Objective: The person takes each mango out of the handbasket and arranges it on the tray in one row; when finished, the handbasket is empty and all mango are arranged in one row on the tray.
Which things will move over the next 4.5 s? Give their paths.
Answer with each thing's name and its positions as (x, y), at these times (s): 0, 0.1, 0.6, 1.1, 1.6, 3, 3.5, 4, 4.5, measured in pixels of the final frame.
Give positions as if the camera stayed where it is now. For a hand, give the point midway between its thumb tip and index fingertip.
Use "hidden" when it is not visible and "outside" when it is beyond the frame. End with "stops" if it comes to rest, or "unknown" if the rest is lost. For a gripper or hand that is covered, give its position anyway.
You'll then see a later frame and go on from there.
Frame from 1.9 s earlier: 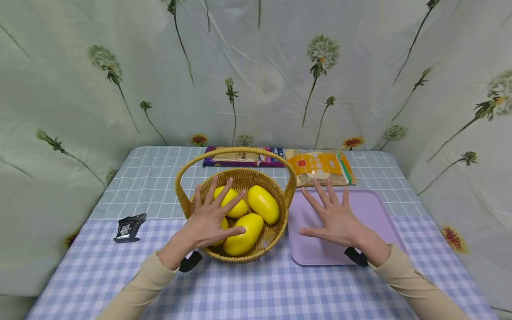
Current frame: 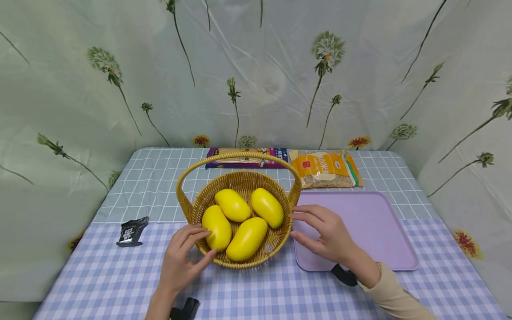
yellow mango: (246, 239) (246, 239) (246, 239) (246, 239) (246, 239) (244, 240) (245, 240) (244, 237) (249, 226)
left hand: (209, 244) (208, 246) (207, 253) stops
right hand: (290, 227) (285, 228) (262, 230) (249, 239) (245, 243) (242, 242) (241, 242) (241, 237) (245, 228)

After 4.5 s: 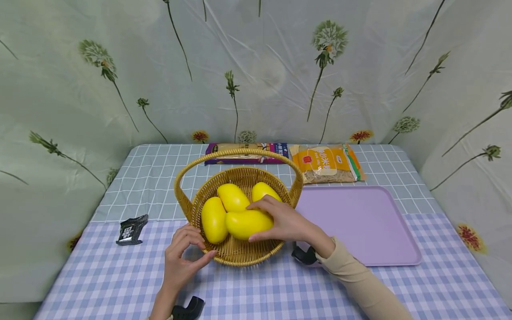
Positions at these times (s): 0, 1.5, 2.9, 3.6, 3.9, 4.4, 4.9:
yellow mango: (250, 224) (287, 215) (318, 216) (315, 222) stops
right hand: (245, 226) (288, 219) (319, 210) stops

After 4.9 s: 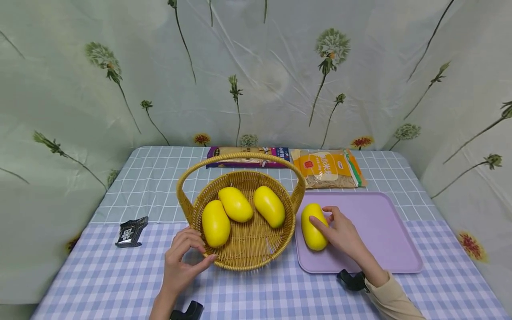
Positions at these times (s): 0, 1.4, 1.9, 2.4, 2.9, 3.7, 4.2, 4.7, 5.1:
yellow mango: (270, 206) (270, 206) (270, 206) (270, 206) (266, 205) (264, 208) (263, 210) (260, 204) (258, 202)
right hand: (317, 215) (296, 217) (261, 212) (250, 208) (253, 205) (254, 206) (252, 205) (254, 201) (252, 199)

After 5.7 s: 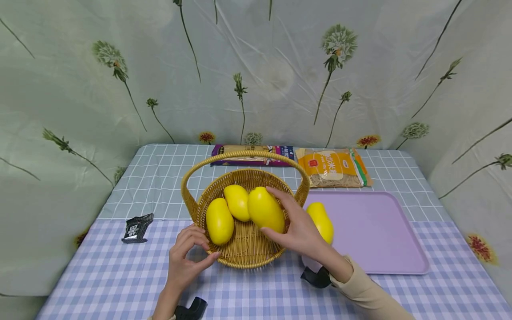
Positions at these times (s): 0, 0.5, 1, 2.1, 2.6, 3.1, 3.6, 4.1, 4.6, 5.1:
yellow mango: (266, 211) (285, 217) (325, 212) (350, 215) (348, 220) (346, 223) stops
right hand: (262, 210) (286, 218) (328, 211) (350, 206) (346, 211) (344, 214) (344, 214) (348, 213) (335, 211) (297, 214)

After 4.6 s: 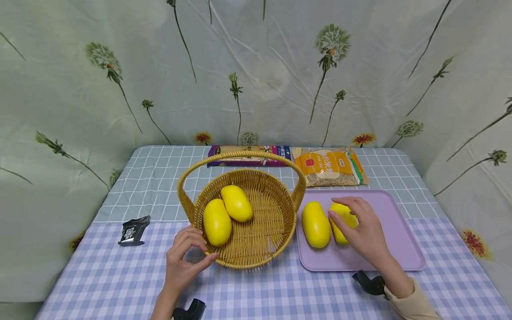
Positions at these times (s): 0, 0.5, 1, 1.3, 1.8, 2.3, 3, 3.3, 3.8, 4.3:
yellow mango: (237, 204) (237, 204) (237, 204) (237, 204) (237, 204) (237, 204) (241, 206) (245, 207) stops
right hand: (332, 210) (294, 213) (251, 205) (237, 199) (230, 196) (229, 197) (232, 200) (236, 202) stops

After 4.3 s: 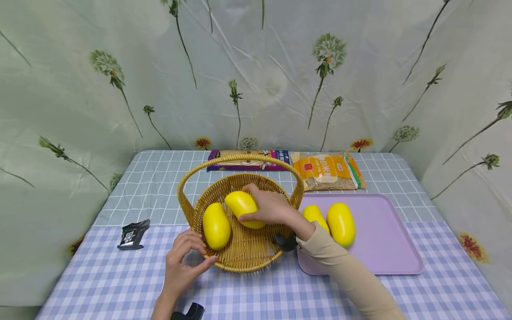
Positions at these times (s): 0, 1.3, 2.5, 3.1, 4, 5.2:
yellow mango: (246, 210) (265, 212) (343, 204) (365, 202) (367, 218) (368, 225)
right hand: (238, 205) (262, 213) (346, 201) (367, 196) (365, 208) (369, 213)

